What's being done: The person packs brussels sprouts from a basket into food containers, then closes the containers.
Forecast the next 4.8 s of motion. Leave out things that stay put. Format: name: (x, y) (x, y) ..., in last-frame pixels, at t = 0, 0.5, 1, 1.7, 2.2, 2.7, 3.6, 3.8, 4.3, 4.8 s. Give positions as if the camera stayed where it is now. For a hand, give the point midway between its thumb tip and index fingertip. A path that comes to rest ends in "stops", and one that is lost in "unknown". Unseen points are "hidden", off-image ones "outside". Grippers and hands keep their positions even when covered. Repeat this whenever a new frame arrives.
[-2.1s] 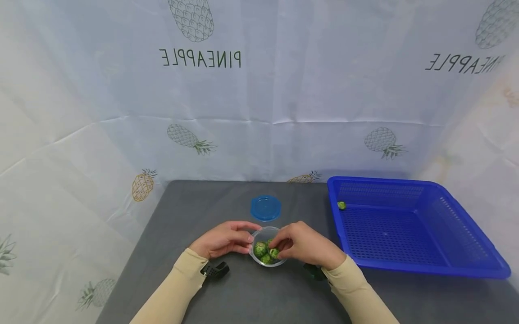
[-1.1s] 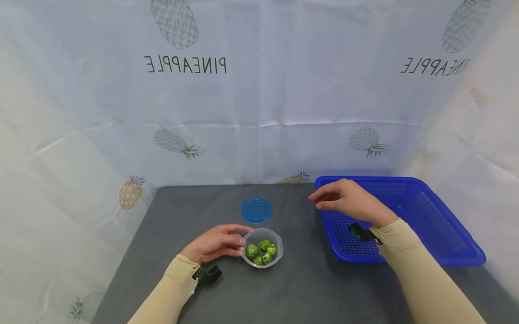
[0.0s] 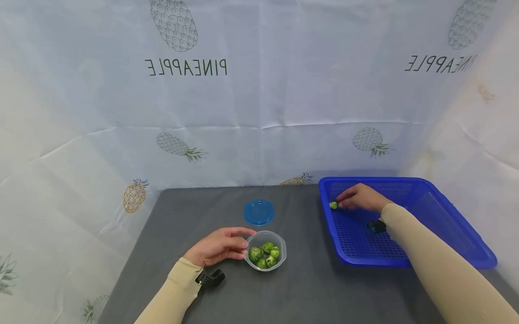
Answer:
small green brussels sprout: (333, 205) (333, 206) (334, 206) (330, 198) (272, 222) (261, 238) (256, 243) stops
left hand: (250, 242) (250, 242) (249, 241) (249, 241) (248, 241) (248, 241) (242, 238) (242, 238) (239, 208) (241, 206)
right hand: (340, 205) (338, 207) (335, 207) (332, 200) (274, 225) (260, 243) (270, 217) (273, 216) (272, 208) (271, 209)

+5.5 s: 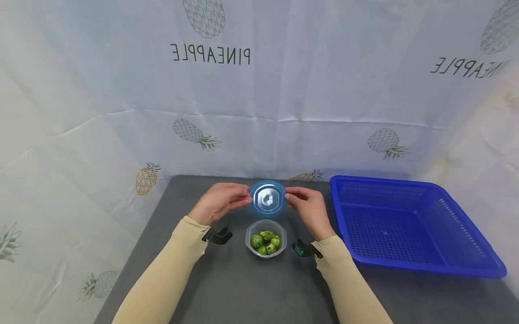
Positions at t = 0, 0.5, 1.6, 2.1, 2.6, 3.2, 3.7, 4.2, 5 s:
round blue plastic lid: (268, 198) (269, 223) (268, 235) stops
left hand: (247, 191) (251, 218) (252, 230) (250, 233) stops
right hand: (286, 194) (286, 219) (283, 230) (280, 232) stops

